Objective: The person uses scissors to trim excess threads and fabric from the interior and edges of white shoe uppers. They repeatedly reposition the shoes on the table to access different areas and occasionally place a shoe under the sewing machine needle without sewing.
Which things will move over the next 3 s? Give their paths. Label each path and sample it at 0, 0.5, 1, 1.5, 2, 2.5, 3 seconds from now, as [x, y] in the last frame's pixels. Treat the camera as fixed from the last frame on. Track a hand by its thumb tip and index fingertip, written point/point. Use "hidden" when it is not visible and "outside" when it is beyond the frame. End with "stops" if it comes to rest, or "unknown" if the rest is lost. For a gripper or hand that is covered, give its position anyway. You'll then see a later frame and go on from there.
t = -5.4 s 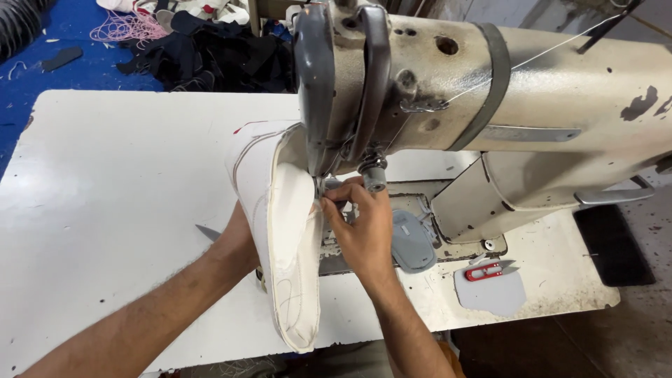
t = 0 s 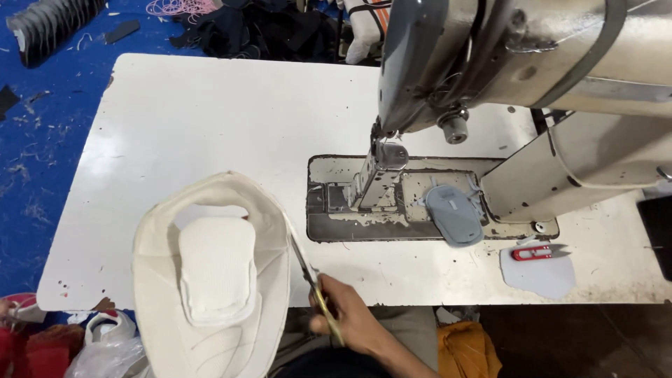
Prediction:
white shoe upper: hidden hidden hidden [215, 235] [189, 234] [201, 233] [194, 231]
large brass-handled scissors: [312, 281] [318, 265] [311, 259] [304, 223] [310, 284] [317, 275] [304, 275]
right hand: [312, 321]/[320, 303] [309, 295]/[335, 296] [305, 284]/[319, 275] [308, 254]/[316, 251] [300, 315]/[330, 293] [307, 296]/[332, 289] [305, 298]/[326, 293]

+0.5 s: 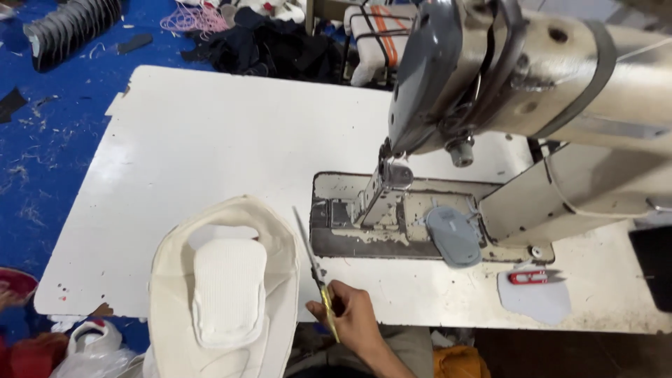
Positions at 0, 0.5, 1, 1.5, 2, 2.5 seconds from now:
white shoe upper: hidden hidden [220, 244] [196, 241] [207, 241] [201, 239]
large brass-handled scissors: [318, 276] [312, 270] [306, 235] [311, 295] [317, 286] [304, 286]
right hand: [310, 306]/[335, 307] [306, 295]/[320, 286] [309, 265]/[317, 263] [300, 326]/[330, 304] [307, 307]/[332, 300] [304, 309]/[325, 305]

